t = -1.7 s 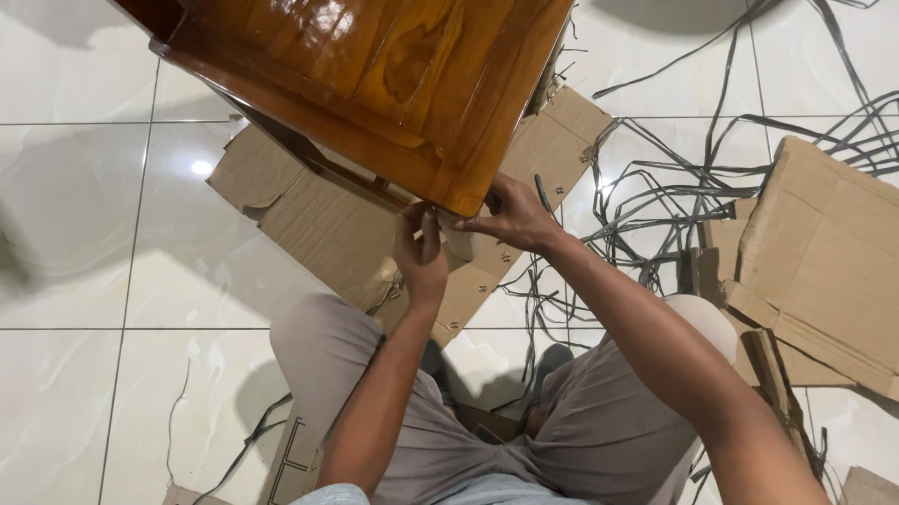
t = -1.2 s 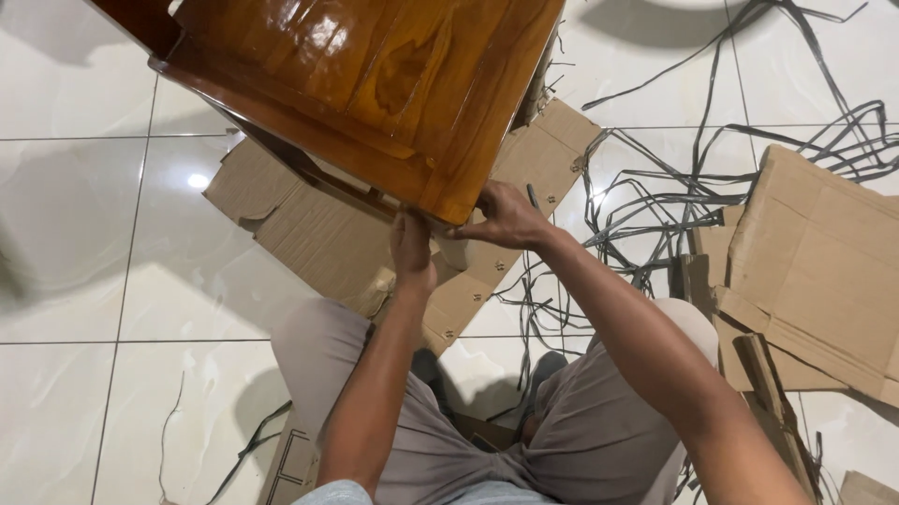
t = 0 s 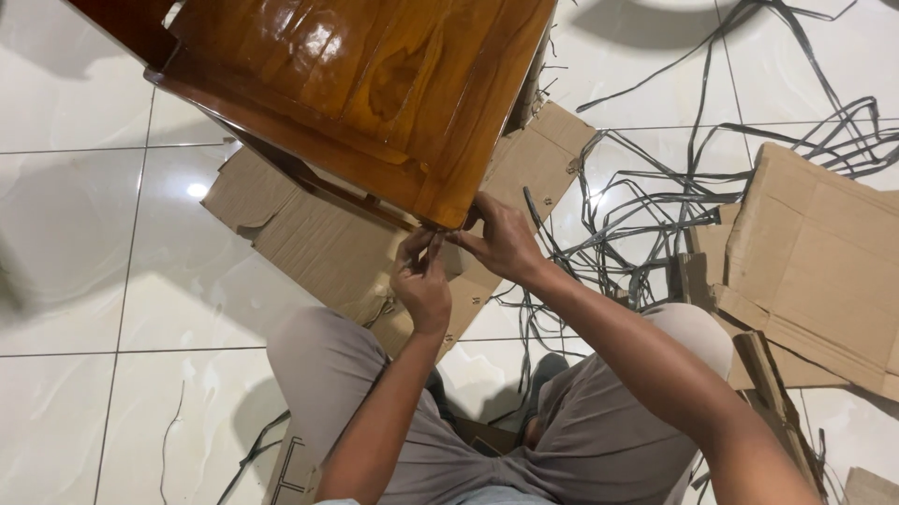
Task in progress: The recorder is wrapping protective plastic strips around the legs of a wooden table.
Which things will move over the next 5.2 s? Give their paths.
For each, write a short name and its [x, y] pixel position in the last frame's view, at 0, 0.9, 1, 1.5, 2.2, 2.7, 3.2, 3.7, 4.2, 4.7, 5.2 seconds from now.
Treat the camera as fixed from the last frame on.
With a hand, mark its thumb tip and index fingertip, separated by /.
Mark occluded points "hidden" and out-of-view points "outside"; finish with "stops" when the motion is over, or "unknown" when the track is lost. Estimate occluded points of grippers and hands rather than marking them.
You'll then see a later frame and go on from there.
short black plastic strip: [438, 234] [439, 230] [438, 230] [444, 231] [460, 239] [461, 237] [455, 236] [458, 233] [451, 235] [451, 239] [452, 242]
left hand: [442, 238]/[434, 233] [433, 223]/[431, 227] [432, 224]/[427, 225] [446, 232]/[440, 230] [454, 231]/[451, 235] [455, 228]/[452, 231] [456, 229]/[453, 236] [452, 231]/[451, 238] [446, 232]/[444, 241] [456, 248]/[447, 243] [450, 249]/[447, 247]
right hand: [443, 232]/[461, 215] [448, 228]/[460, 212] [448, 228]/[458, 208] [452, 226]/[465, 202] [473, 237]/[475, 235] [474, 252]/[466, 256] [472, 248]/[458, 248] [472, 231]/[468, 229] [467, 238]/[464, 237] [464, 247]/[463, 245] [465, 248]/[467, 247]

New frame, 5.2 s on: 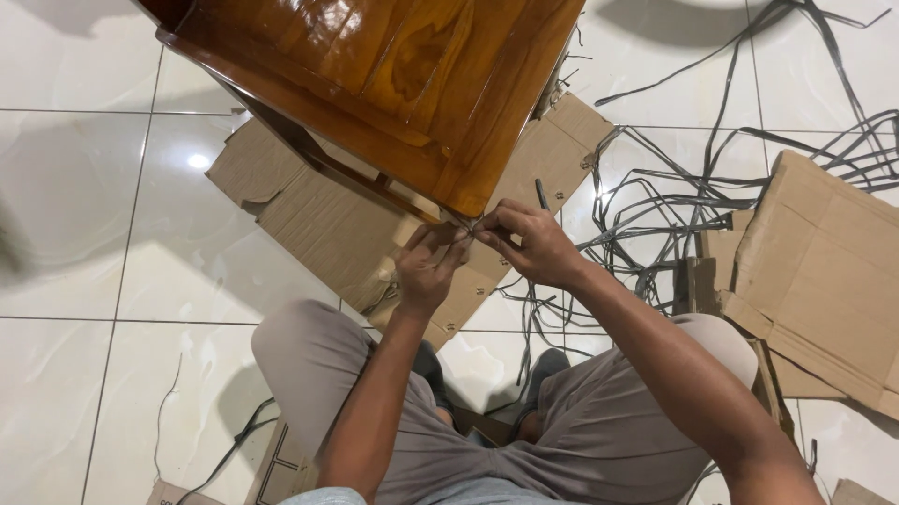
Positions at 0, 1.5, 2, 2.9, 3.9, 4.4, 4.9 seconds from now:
left hand: [466, 236]/[463, 233] [457, 232]/[466, 234] [428, 214]/[440, 218] [458, 231]/[460, 227] [455, 221]/[455, 224] stops
right hand: [482, 235]/[484, 235] [503, 227]/[505, 232] [496, 207]/[495, 210] [475, 233]/[471, 230] stops

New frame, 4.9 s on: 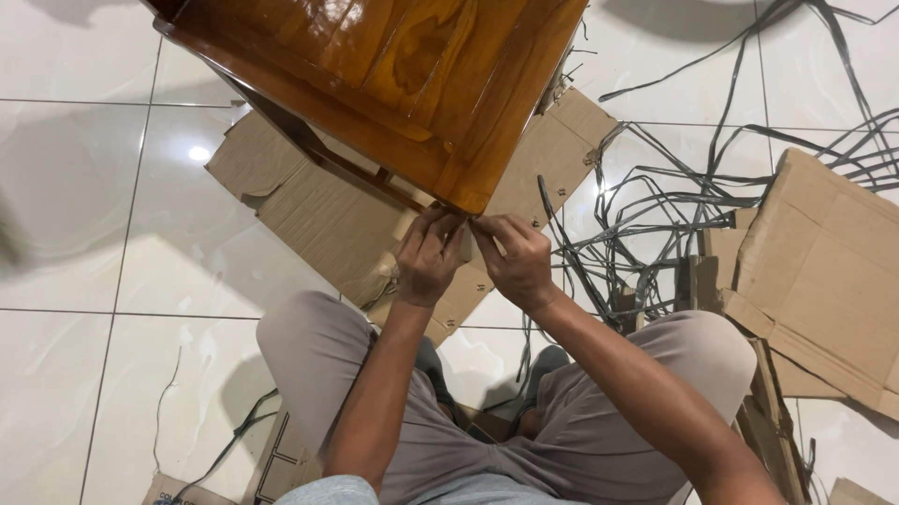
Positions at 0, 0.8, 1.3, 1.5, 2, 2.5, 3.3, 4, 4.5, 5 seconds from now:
short black plastic strip: [468, 217] [471, 215] [467, 214] [466, 213] [477, 215] [486, 203] stops
short black plastic strip: hidden hidden hidden hidden hidden hidden [530, 274] [519, 287] [506, 281] [534, 244]
left hand: [463, 218]/[455, 219] [467, 223]/[460, 217] [465, 220]/[460, 217] [464, 218]/[458, 214] [461, 211]/[456, 211] [473, 225]/[479, 236] [512, 299]/[511, 292] [508, 298]/[507, 291] [504, 272]/[504, 270] [515, 271]/[511, 264]
right hand: [477, 225]/[475, 222] [478, 225]/[475, 220] [475, 226]/[472, 220] [475, 225]/[475, 222] [491, 225]/[490, 222] [498, 238]/[497, 235] [551, 302]/[545, 295] [518, 315]/[523, 294] [506, 305]/[499, 299] [553, 228]/[545, 228]

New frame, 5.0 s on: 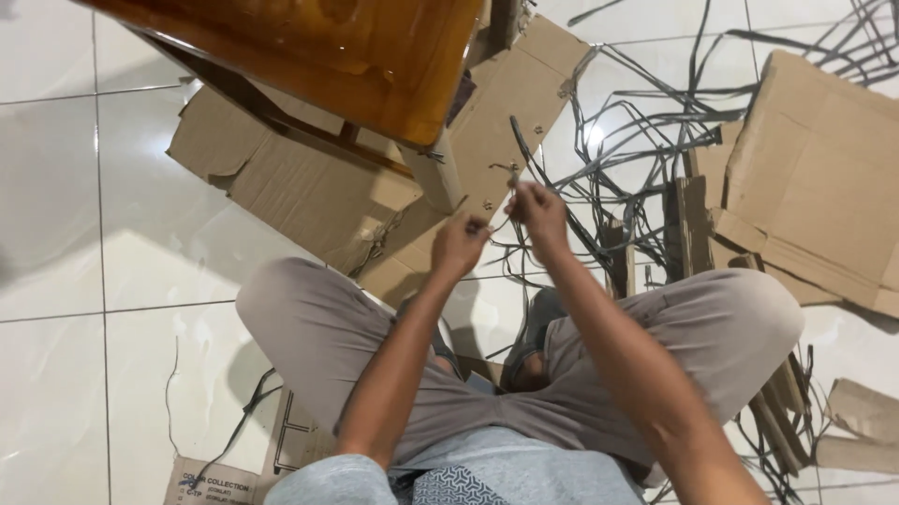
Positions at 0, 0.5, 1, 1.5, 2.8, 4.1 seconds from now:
short black plastic strip: [503, 205] [465, 129] [455, 167] [439, 194] [445, 219] [450, 204]
left hand: [488, 235]/[485, 229] [464, 186]/[402, 157] [418, 178]/[419, 153] [426, 210]/[413, 189] [440, 204]/[439, 208] [448, 216]/[446, 209]
right hand: [520, 186]/[512, 187] [493, 135]/[486, 134] [453, 168]/[448, 163] [456, 176]/[453, 186] [458, 218]/[456, 217] [462, 209]/[456, 202]

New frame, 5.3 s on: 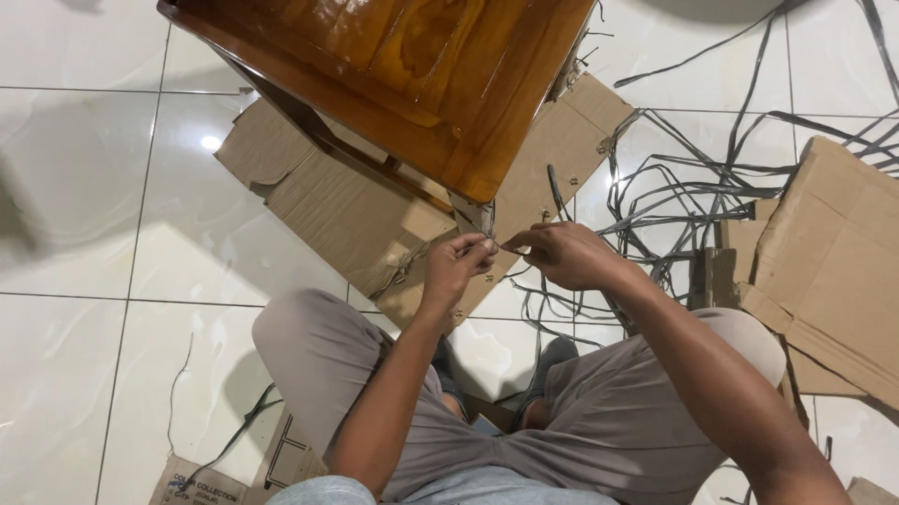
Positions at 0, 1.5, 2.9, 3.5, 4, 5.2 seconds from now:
short black plastic strip: [493, 240] [474, 231] [473, 220] [480, 213] [475, 213] [467, 220]
left hand: [489, 248]/[489, 241] [473, 238]/[472, 247] [461, 234]/[452, 243] [481, 232]/[479, 248] [433, 201]/[446, 225] [455, 222]/[467, 227]
right hand: [531, 258]/[515, 250] [490, 243]/[491, 242] [499, 222]/[500, 221] [500, 212]/[501, 217] [498, 212]/[500, 213] [481, 232]/[476, 226]

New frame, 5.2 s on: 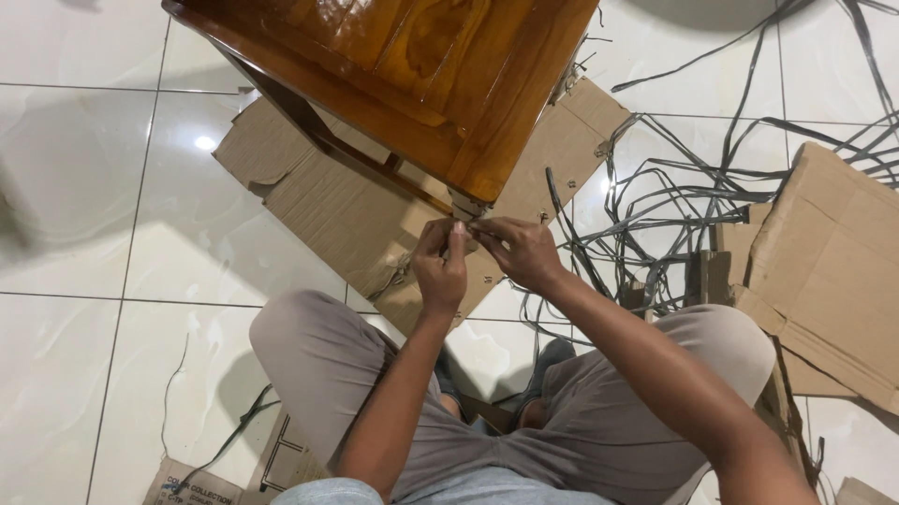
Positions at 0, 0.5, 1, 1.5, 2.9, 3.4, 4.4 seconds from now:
left hand: [456, 224]/[467, 229] [474, 224]/[471, 218] [462, 222]/[468, 223] [469, 221]/[473, 228] [451, 221]/[456, 216] [449, 217]/[455, 210] [488, 224]/[471, 221]
right hand: [481, 234]/[476, 228] [482, 233]/[481, 232] [480, 229]/[481, 227] [481, 229]/[480, 223] [494, 230]/[494, 223] [507, 237]/[505, 236] [533, 240]/[529, 238]

